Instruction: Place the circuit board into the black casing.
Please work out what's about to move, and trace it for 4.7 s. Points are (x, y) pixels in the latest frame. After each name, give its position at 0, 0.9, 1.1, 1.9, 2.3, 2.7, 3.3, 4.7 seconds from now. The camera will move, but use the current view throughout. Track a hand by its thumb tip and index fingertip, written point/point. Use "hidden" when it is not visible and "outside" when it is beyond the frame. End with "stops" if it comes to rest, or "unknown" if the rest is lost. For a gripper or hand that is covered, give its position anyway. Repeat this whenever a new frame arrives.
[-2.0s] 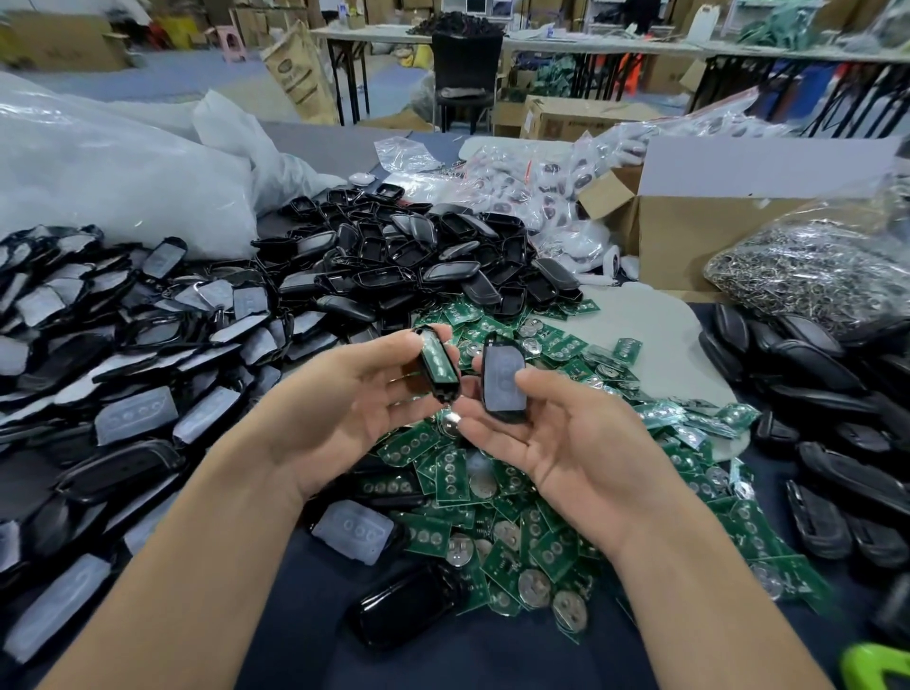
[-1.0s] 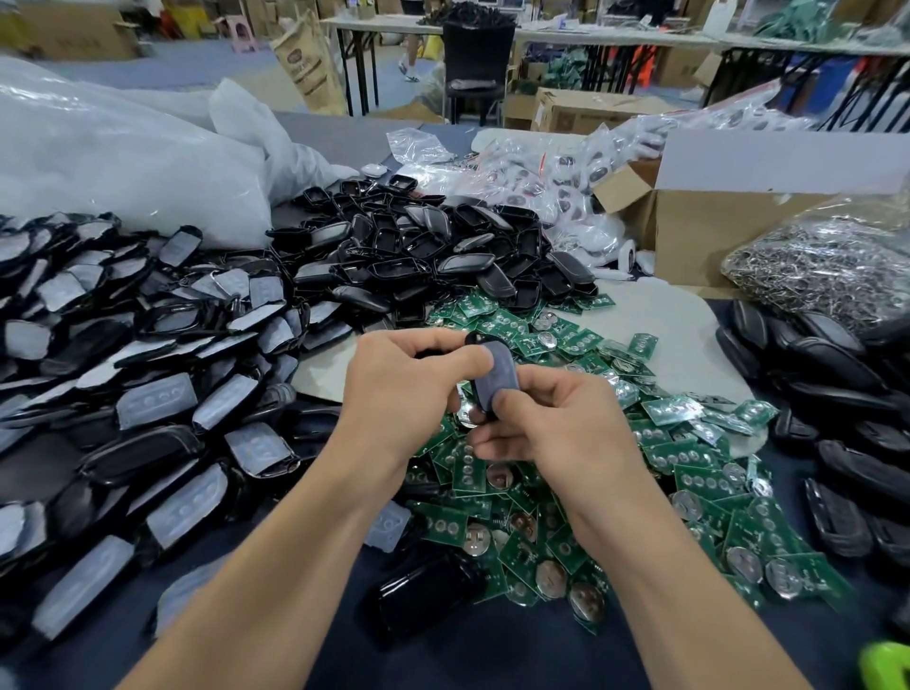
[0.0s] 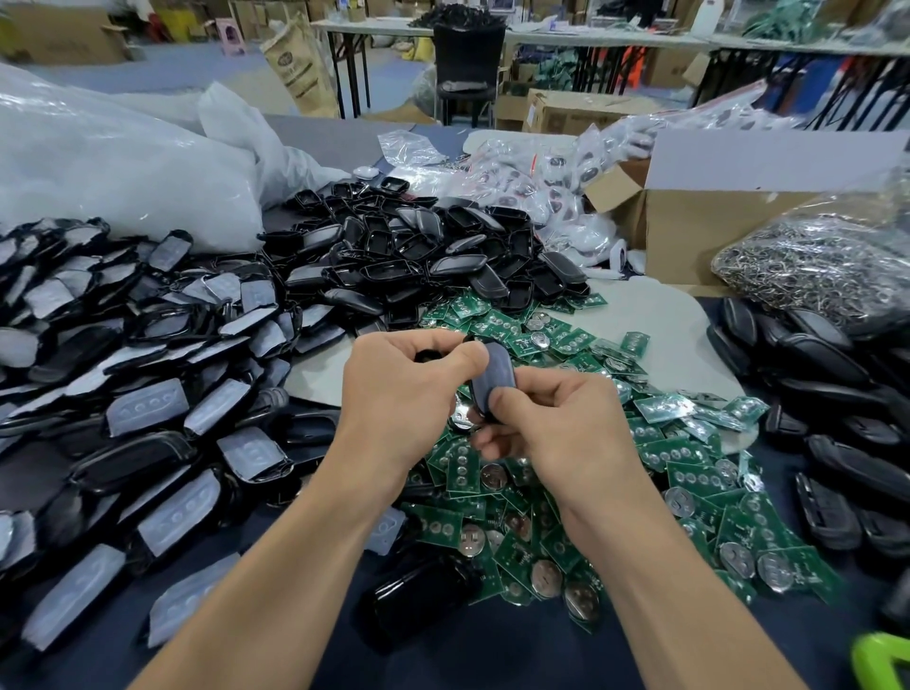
black key fob casing with circuit board inside: (428, 356) (432, 360) (436, 362) (415, 406) (415, 403) (427, 395) (430, 360) (428, 405)
left hand: (478, 341)/(471, 346) (487, 363)/(474, 366) (492, 357)/(483, 363) (484, 355)/(491, 365) (478, 353)/(475, 369) (474, 347)/(477, 349) (481, 358)/(472, 353) (485, 351)/(506, 343)
right hand: (490, 395)/(472, 398) (484, 398)/(467, 398) (492, 392)/(475, 394) (496, 384)/(455, 375) (492, 402)/(453, 379) (486, 396)/(456, 383) (489, 387)/(462, 385) (515, 389)/(476, 373)

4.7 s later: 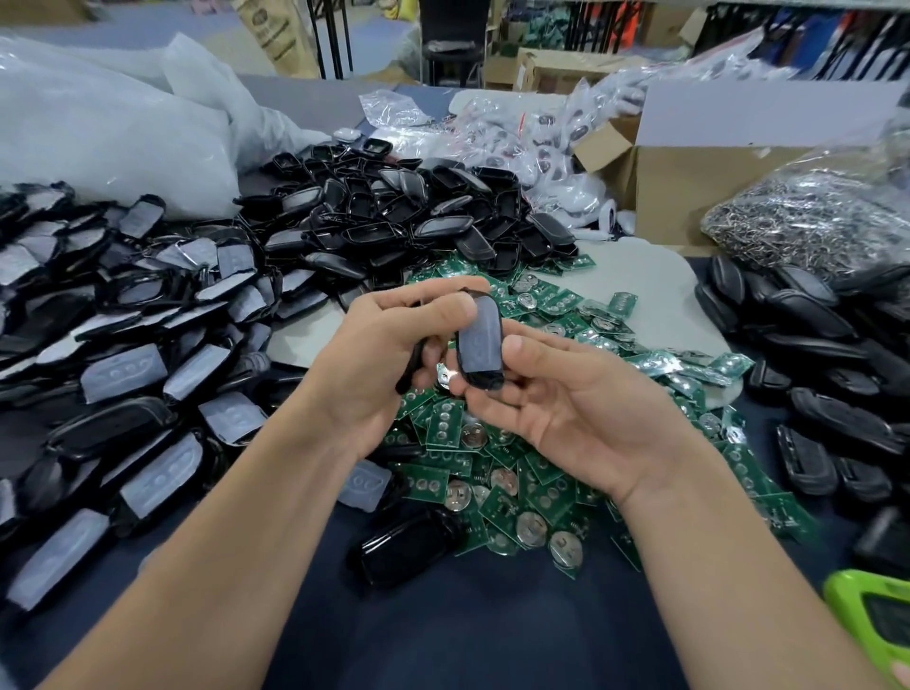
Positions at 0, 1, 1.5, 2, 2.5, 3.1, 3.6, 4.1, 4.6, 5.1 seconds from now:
black key fob casing with circuit board inside: (412, 364) (449, 317) (459, 311) (480, 309) (483, 320) (475, 325) (488, 328) (505, 326) (502, 332) (492, 341)
black key fob cover with grey pad: (481, 339) (478, 326) (479, 313) (489, 309) (490, 320) (482, 325) (491, 327) (505, 323) (502, 331) (492, 340)
left hand: (468, 308)/(490, 300) (453, 331)/(471, 277) (463, 328)/(473, 274) (481, 340)/(485, 276) (487, 359)/(488, 287) (485, 360)/(493, 282) (472, 317)/(483, 279) (469, 306)/(487, 288) (465, 316)/(483, 299) (464, 310)/(479, 307)
right hand: (499, 344)/(459, 329) (482, 343)/(467, 315) (475, 337)/(473, 307) (481, 334)/(487, 307) (481, 358)/(487, 318) (476, 363)/(482, 302) (462, 354)/(480, 283) (493, 362)/(503, 290) (493, 369)/(500, 303) (480, 368)/(483, 303)

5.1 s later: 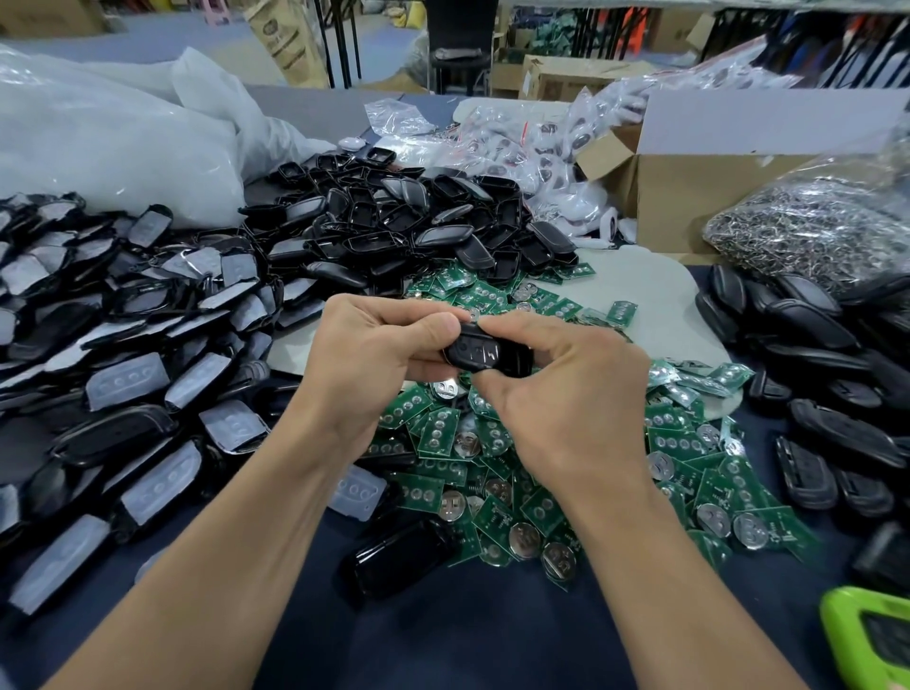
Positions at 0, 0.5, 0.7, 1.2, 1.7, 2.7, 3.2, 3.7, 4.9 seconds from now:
black key fob casing with circuit board inside: (488, 351) (485, 343) (487, 344) (483, 336) (472, 340) (512, 317) (507, 321) (502, 335) (818, 329)
black key fob cover with grey pad: (488, 350) (485, 340) (487, 341) (483, 333) (477, 337) (515, 316) (510, 319) (503, 332) (818, 325)
left hand: (460, 320)/(473, 318) (461, 315)/(477, 308) (468, 323)/(481, 310) (489, 329)/(484, 285) (460, 293)/(488, 329) (495, 336)/(507, 294) (504, 332)/(501, 294) (485, 330)/(508, 310) (333, 298)/(353, 252)
right hand: (476, 378)/(479, 314) (497, 334)/(490, 320) (498, 336)/(494, 322) (486, 342)/(488, 320) (471, 345)/(472, 329) (506, 339)/(485, 317) (499, 346)/(476, 333) (484, 361)/(460, 343) (531, 325)/(504, 315)

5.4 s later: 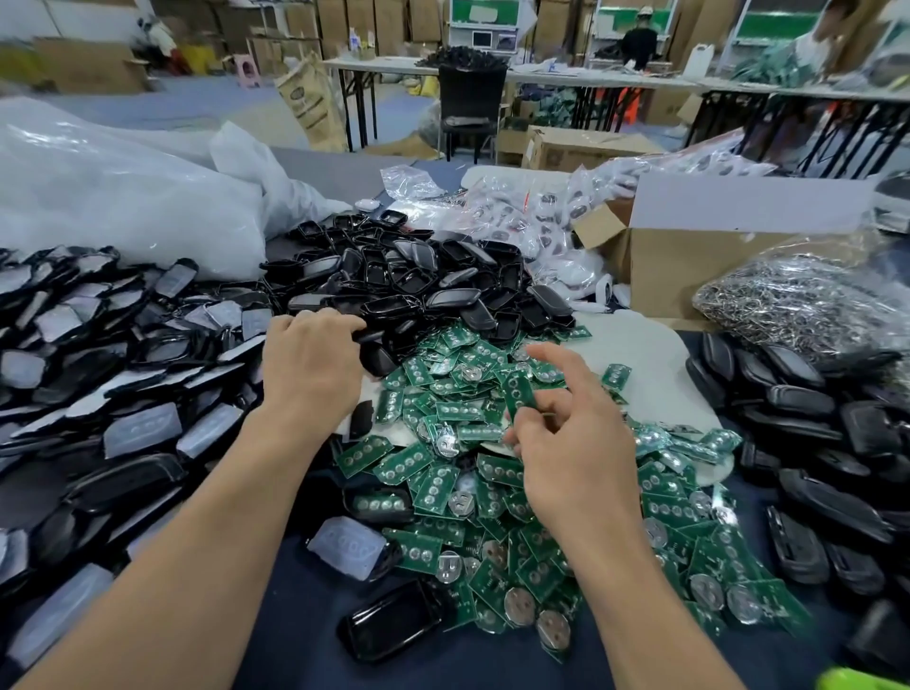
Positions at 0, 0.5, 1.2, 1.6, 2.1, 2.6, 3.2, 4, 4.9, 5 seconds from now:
black key fob casing: hidden (445, 365) (464, 371) (476, 379) (487, 398) (490, 404) (484, 403) (299, 310) (267, 302) (361, 331)
green circuit board: (518, 393) (522, 399) (500, 381) (491, 400) (491, 407) (492, 408) (482, 408) (300, 306) (267, 296) (362, 327)
black key fob cover with grey pad: (244, 478) (244, 478) (244, 478) (244, 478) (244, 478) (244, 478) (244, 478) hidden (335, 442) (413, 445)
left hand: (342, 333)/(360, 308) (414, 367)/(426, 344) (455, 402)/(457, 368) (452, 400)/(467, 371) (475, 414)/(499, 377) (479, 414)/(488, 385) (477, 423)/(490, 403) (284, 319)/(297, 322) (256, 314)/(268, 316) (338, 335)/(350, 335)
right hand: (525, 406)/(518, 346) (511, 399)/(516, 390) (503, 395)/(512, 390) (498, 388)/(495, 388) (497, 396)/(498, 406) (479, 397)/(507, 393) (489, 399)/(487, 398) (335, 431)/(321, 418) (350, 477)/(342, 421) (416, 477)/(414, 407)

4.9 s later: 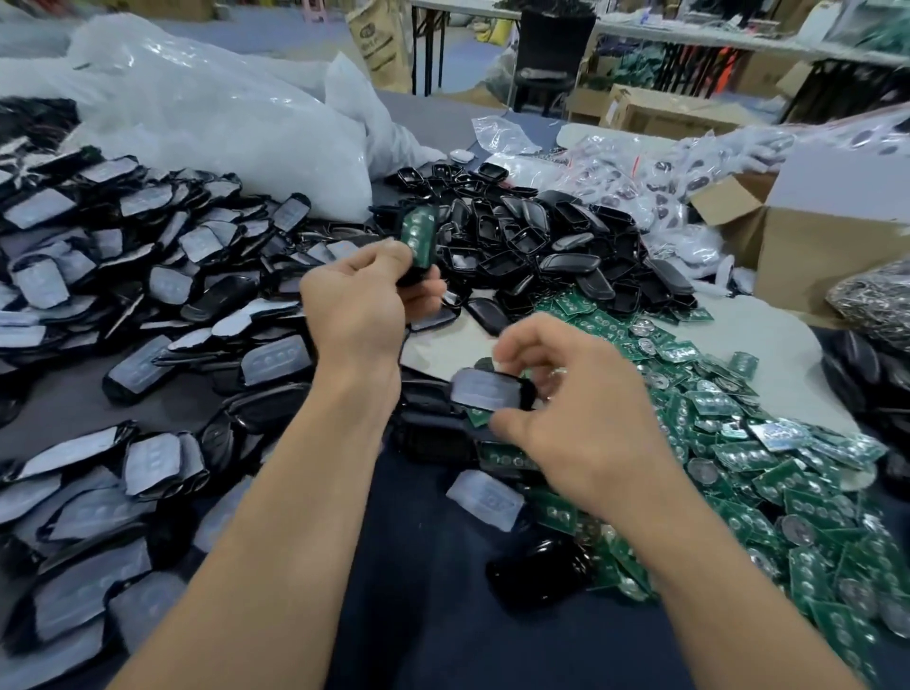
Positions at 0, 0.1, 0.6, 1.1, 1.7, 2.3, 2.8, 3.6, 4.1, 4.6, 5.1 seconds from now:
black key fob casing: (417, 243) (508, 283) (614, 361) (618, 354) (600, 334) (615, 344) (609, 351) (612, 349) (678, 403) (625, 348) (620, 353)
green circuit board: (418, 238) (510, 279) (617, 361) (620, 355) (602, 332) (616, 342) (609, 347) (614, 347) (620, 346) stops
black key fob cover with grey pad: (491, 390) (566, 404) (620, 415) (627, 405) (676, 379) (698, 376) (670, 383) (689, 370) (690, 368) (657, 379) (686, 357)
left hand: (402, 254)/(419, 258) (480, 285)/(501, 287) (594, 352)/(606, 354) (612, 379)/(620, 352) (594, 358)/(598, 344) (596, 360)/(593, 342) (600, 364)/(637, 358) (612, 360)/(630, 347) (687, 416)/(681, 401) (625, 366)/(640, 365) (618, 370)/(629, 371)
right hand: (489, 426)/(496, 371) (553, 435)/(570, 367) (605, 452)/(625, 402) (614, 438)/(635, 381) (685, 392)/(672, 363) (672, 394)/(693, 350) (631, 396)/(650, 349) (708, 370)/(679, 340) (717, 359)/(660, 353) (626, 401)/(658, 337) (647, 395)/(676, 343)

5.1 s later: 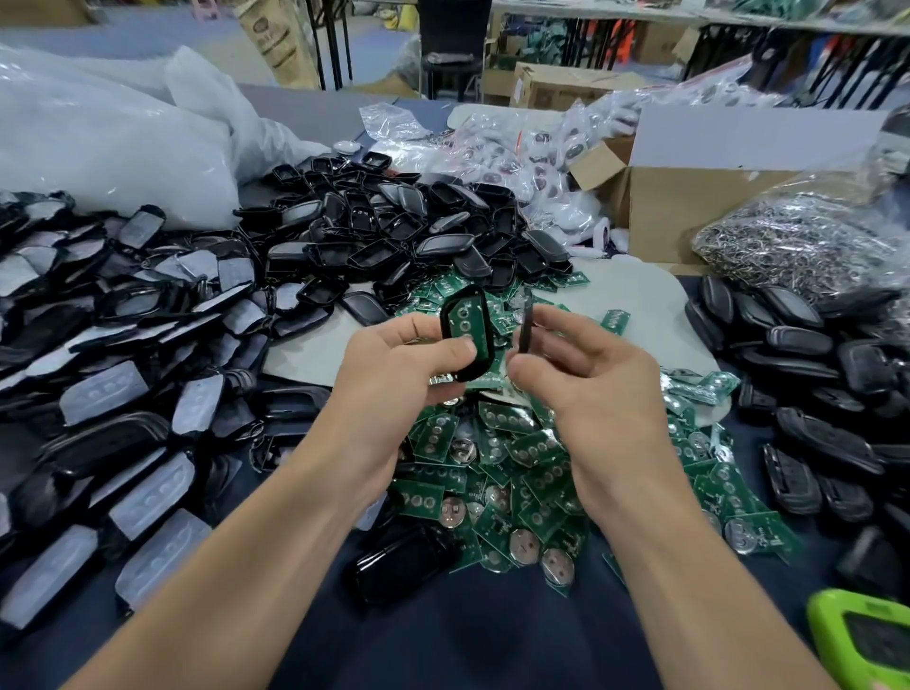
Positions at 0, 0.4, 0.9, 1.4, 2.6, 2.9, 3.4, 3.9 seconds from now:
black key fob casing: (468, 331) (471, 334) (490, 338) (480, 363) (481, 359) (479, 366) (482, 387) (484, 387)
black key fob cover with grey pad: (526, 326) (492, 334) (500, 338) (488, 363) (488, 359) (486, 366) (486, 385) (487, 386)
left hand: (471, 349)/(476, 349) (473, 351)/(475, 335) (480, 363)/(496, 341) (479, 390)/(481, 325) (496, 373)/(484, 321) (495, 377)/(486, 329) (460, 354)/(484, 348) (468, 353)/(482, 362)
right hand: (504, 369)/(519, 314) (474, 383)/(487, 330) (475, 382)/(494, 332) (479, 407)/(480, 348) (467, 404)/(480, 339) (466, 411)/(477, 355) (454, 413)/(453, 370) (469, 412)/(468, 348)

